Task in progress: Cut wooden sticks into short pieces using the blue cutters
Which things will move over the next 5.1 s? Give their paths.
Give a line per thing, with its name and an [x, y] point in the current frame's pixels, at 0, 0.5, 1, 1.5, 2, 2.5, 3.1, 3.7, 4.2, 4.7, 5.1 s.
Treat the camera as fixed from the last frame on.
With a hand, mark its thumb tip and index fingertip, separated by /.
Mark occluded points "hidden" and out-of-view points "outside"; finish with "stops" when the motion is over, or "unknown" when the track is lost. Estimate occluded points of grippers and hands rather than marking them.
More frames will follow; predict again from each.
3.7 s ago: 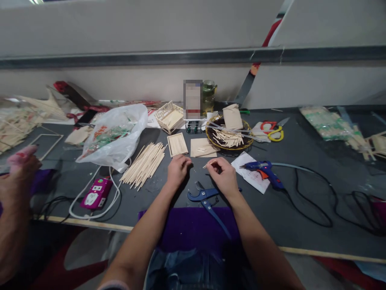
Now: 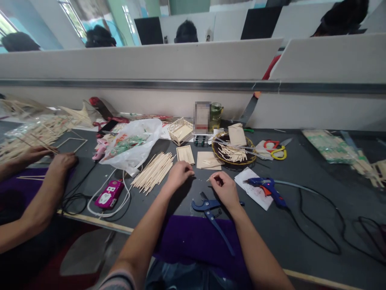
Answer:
blue cutters: [211, 209] [211, 209] [211, 209] [211, 209] [211, 209] [211, 209] [211, 209] [211, 209] [215, 205] [229, 193] [223, 194]
thin wooden stick: [210, 178] [210, 178] [210, 178] [209, 180] [211, 178] [213, 178] [210, 180] [212, 173] [203, 166] [209, 173] [214, 180]
left hand: [191, 171]/[191, 171] [199, 178]/[200, 181] [199, 176]/[200, 179] [135, 139]/[130, 132] [196, 162]/[195, 164] [214, 180]/[213, 183] [209, 181]/[211, 182] [210, 178]/[211, 178] [204, 171]/[204, 173] [208, 180]/[209, 181] [209, 185]/[210, 187]
right hand: [212, 177]/[211, 180] [212, 177]/[211, 180] [211, 178]/[211, 181] [210, 178]/[209, 182] [212, 175]/[213, 178] [212, 177]/[212, 179] [211, 179]/[209, 182] [211, 193]/[212, 179] [228, 218]/[220, 193] [232, 205]/[227, 184] [230, 202]/[223, 185]

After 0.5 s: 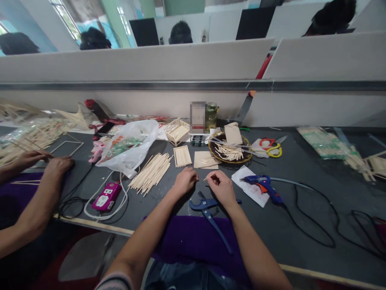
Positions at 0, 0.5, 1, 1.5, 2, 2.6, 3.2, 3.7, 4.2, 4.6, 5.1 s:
blue cutters: [209, 209] [209, 209] [209, 209] [209, 209] [209, 209] [209, 209] [209, 209] [213, 205] [226, 192] [220, 193] [218, 195]
thin wooden stick: [207, 178] [207, 178] [206, 179] [208, 178] [210, 177] [207, 179] [210, 173] [199, 165] [206, 172] [211, 179] [213, 184]
left hand: [197, 178]/[198, 181] [196, 176]/[198, 179] [132, 141]/[127, 134] [193, 162]/[192, 165] [210, 180]/[210, 182] [207, 181]/[209, 181] [207, 178]/[208, 178] [201, 171]/[201, 172] [205, 179]/[205, 180] [206, 184]/[207, 186] [206, 188]/[207, 191]
right hand: [209, 176]/[208, 180] [208, 177]/[208, 180] [207, 178]/[206, 182] [209, 175]/[210, 177] [208, 176]/[209, 179] [208, 179]/[206, 181] [208, 193]/[210, 179] [225, 217]/[217, 192] [229, 204]/[223, 183] [227, 200]/[220, 184] [228, 203]/[219, 186]

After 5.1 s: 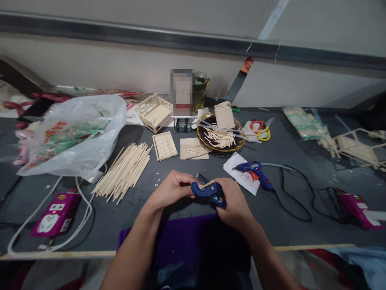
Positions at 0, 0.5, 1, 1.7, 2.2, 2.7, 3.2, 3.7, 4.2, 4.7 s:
blue cutters: [210, 193] [210, 193] [209, 195] [202, 184] [201, 180] [202, 176] [193, 192] [194, 196] stops
thin wooden stick: [207, 184] [206, 186] [207, 188] [201, 171] [200, 165] hidden hidden hidden hidden hidden
left hand: [199, 192]/[200, 194] [200, 189]/[197, 196] [202, 190]/[196, 199] [199, 181]/[195, 184] [199, 176]/[195, 178] [189, 164]/[186, 165] [154, 148]/[153, 148] [152, 150]/[150, 149] [150, 152]/[149, 149] [148, 151]/[146, 150]
right hand: [222, 200]/[212, 184] [219, 200]/[210, 185] [217, 200]/[210, 190] [211, 194]/[208, 191] [209, 189]/[207, 188] [206, 185]/[206, 183] [188, 194]/[188, 179] [157, 139]/[157, 138] [156, 138]/[154, 136] [160, 139]/[160, 139]

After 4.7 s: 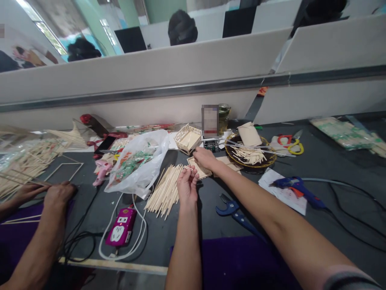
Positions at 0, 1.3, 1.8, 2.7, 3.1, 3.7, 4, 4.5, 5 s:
thin wooden stick: hidden [216, 174] [216, 175] [223, 174] [230, 173] [228, 176] [235, 173] [273, 168] [233, 173]
left hand: [190, 168]/[189, 167] [213, 173]/[208, 172] [214, 173]/[209, 172] [229, 178]/[224, 176] [229, 179]/[224, 177] [229, 181]/[226, 179] [227, 181]/[225, 178] [230, 178]/[225, 177] [233, 181]/[225, 181]
right hand: [195, 158]/[194, 158] [214, 173]/[215, 176] [214, 172]/[216, 176] [223, 173]/[223, 176] [237, 167]/[238, 176] [232, 176]/[230, 179] [243, 173]/[247, 184] [280, 167]/[276, 171] [240, 174]/[235, 171]

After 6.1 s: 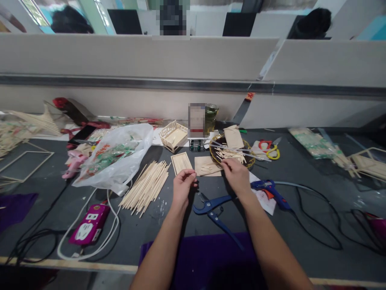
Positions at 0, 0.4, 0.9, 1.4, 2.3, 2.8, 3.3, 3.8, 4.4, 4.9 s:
thin wooden stick: [220, 163] [224, 153] hidden hidden hidden hidden hidden hidden hidden hidden
short wooden stick piece: [195, 173] [195, 173] [196, 173] [202, 175] [178, 172] [182, 172] [183, 172] [184, 171] [191, 174] [196, 175]
thin wooden stick: hidden hidden hidden hidden hidden hidden hidden [209, 171] [206, 169] [202, 177]
left hand: [198, 173]/[195, 172] [198, 173]/[196, 173] [200, 174]/[198, 173] [204, 174]/[204, 173] [175, 165]/[177, 165] [183, 167]/[181, 167] [184, 167]/[183, 168] [185, 168]/[184, 167] [195, 172]/[192, 169] [200, 174]/[197, 173]
right hand: [224, 162]/[220, 162] [228, 156]/[224, 154] [226, 157]/[226, 158] [211, 171]/[209, 174] [189, 191]/[189, 191] [197, 178]/[197, 177] [204, 182]/[205, 183] [234, 153]/[232, 150] [210, 170]/[208, 171] [205, 176]/[203, 178]

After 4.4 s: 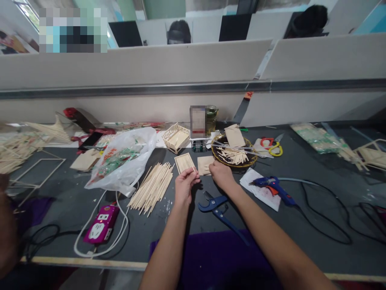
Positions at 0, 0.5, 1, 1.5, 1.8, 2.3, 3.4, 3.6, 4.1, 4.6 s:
short wooden stick piece: [195, 173] [199, 174] [205, 176] [203, 174] [204, 173] [206, 177] stops
thin wooden stick: [209, 168] [205, 175] [212, 170] [215, 164] [209, 167] [210, 171] [215, 166] [215, 166] [218, 167] [215, 171]
left hand: [198, 171]/[195, 168] [203, 172]/[200, 172] [210, 174]/[208, 176] [204, 172]/[203, 177] [208, 175]/[206, 179] [212, 178]/[211, 184] [211, 178]/[211, 180] stops
right hand: [213, 169]/[211, 170] [209, 175]/[207, 177] [206, 172]/[207, 174] [210, 169]/[212, 173] [206, 173]/[205, 172] [208, 172]/[208, 175] [209, 172]/[212, 177] stops

